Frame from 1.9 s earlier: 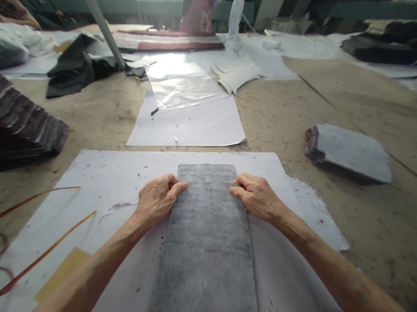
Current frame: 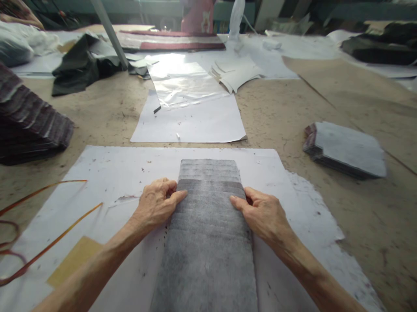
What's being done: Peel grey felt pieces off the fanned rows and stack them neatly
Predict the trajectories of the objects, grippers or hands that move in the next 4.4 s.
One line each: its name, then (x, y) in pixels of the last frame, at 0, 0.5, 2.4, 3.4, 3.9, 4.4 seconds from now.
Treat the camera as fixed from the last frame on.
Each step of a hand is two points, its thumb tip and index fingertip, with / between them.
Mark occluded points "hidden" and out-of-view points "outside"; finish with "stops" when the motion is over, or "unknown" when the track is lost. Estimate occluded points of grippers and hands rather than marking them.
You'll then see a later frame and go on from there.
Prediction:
grey felt stack with maroon underside: (208, 251) (208, 254) (208, 257) (210, 264) (210, 269) (207, 268)
left hand: (185, 190)/(171, 199) (182, 193)/(171, 200) (180, 217)/(161, 231) (178, 219)/(169, 225) (180, 215)/(186, 197) (181, 217)/(171, 218)
right hand: (234, 197)/(249, 209) (235, 197)/(248, 206) (241, 221)/(248, 233) (243, 222)/(249, 211) (240, 218)/(232, 201) (242, 242)/(241, 247)

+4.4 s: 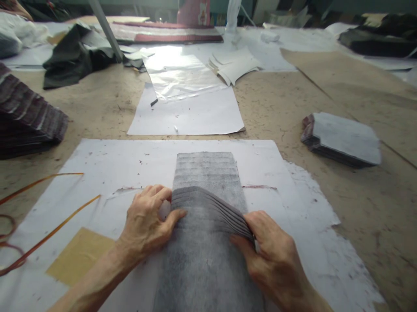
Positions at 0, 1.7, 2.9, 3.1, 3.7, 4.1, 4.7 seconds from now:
fanned stack of grey felt pieces: (207, 172) (207, 172) (207, 172) (207, 172) (207, 172) (213, 215) (210, 219)
grey felt stack with maroon underside: (207, 253) outside (370, 296) (349, 256) stops
left hand: (181, 207)/(171, 208) outside/(222, 251) (221, 243)/(232, 218) (205, 243)/(216, 225) (189, 247)/(199, 229) (183, 188)/(179, 180) (186, 184)/(176, 180)
right hand: (242, 229)/(241, 233) outside/(290, 307) (382, 265)/(383, 261) (356, 251)/(355, 226) (262, 250)/(245, 238) (240, 194)/(245, 187) (235, 191)/(237, 192)

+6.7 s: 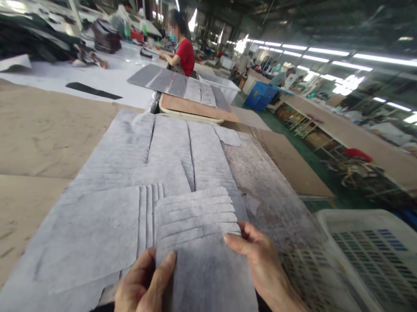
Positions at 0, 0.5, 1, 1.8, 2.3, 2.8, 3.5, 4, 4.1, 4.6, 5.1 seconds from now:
fanned stack of grey felt pieces: (203, 256) (228, 232) (253, 173) (237, 149) (234, 150) (233, 150) (233, 150) (233, 151) (233, 151) (233, 150) (236, 146)
right hand: (225, 236)/(228, 233) (255, 221)/(252, 225) (267, 167)/(263, 172) (244, 140)/(244, 143) (241, 142)/(242, 145) (241, 142)/(242, 144) (241, 143)/(242, 144) (241, 143)/(242, 144) (241, 143)/(242, 144) (241, 143)/(243, 144) (240, 143)/(238, 138)

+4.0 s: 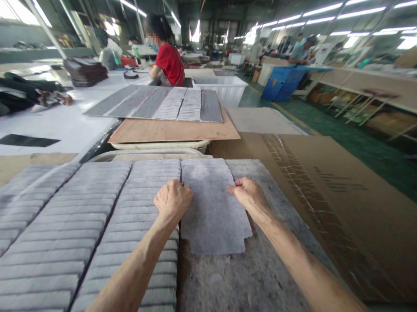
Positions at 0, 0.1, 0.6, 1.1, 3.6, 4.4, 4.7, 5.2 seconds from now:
left hand: (186, 186)/(180, 191) (186, 186)/(180, 191) (186, 187)/(181, 189) (176, 195)/(178, 182) unknown
right hand: (229, 187)/(234, 186) (229, 187)/(234, 186) (229, 188)/(235, 187) (216, 204)/(214, 186) unknown

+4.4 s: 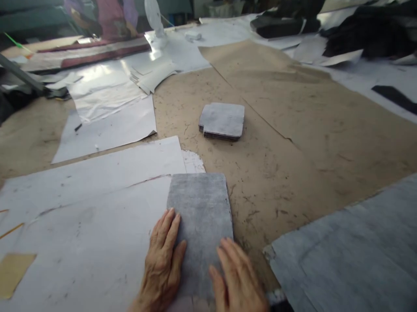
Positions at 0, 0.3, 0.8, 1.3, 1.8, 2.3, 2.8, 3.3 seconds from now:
grey felt stack with maroon underside: (201, 234) (194, 235) (197, 237) (191, 230) (172, 242) (172, 241) (175, 238) (166, 226)
left hand: (178, 243)/(178, 219) (174, 216)/(160, 202) (174, 212)/(169, 210) (177, 211)/(175, 203) (162, 214)/(166, 203) (164, 214)/(168, 209) (166, 210)/(167, 197) (156, 208)/(144, 184)
right hand: (211, 266)/(212, 249) (217, 216)/(232, 210) (218, 217)/(230, 209) (215, 220)/(218, 217) (200, 227)/(190, 216) (200, 222)/(193, 213) (202, 217)/(201, 207) (194, 211)/(209, 192)

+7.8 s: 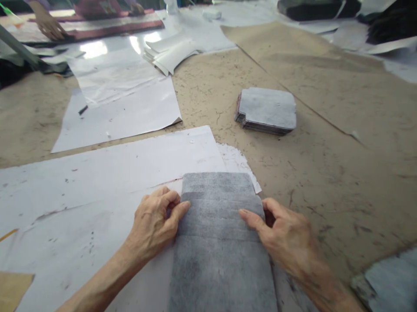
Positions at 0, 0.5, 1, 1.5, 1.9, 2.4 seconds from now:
left hand: (187, 202)/(173, 214) (185, 203)/(180, 207) (187, 201)/(183, 198) (187, 196)/(177, 209) (187, 196)/(185, 189) (188, 194)/(181, 193)
right hand: (243, 209)/(258, 219) (250, 206)/(255, 210) (246, 205)/(258, 207) (250, 199)/(257, 212) (250, 199)/(252, 192) (246, 199)/(249, 189)

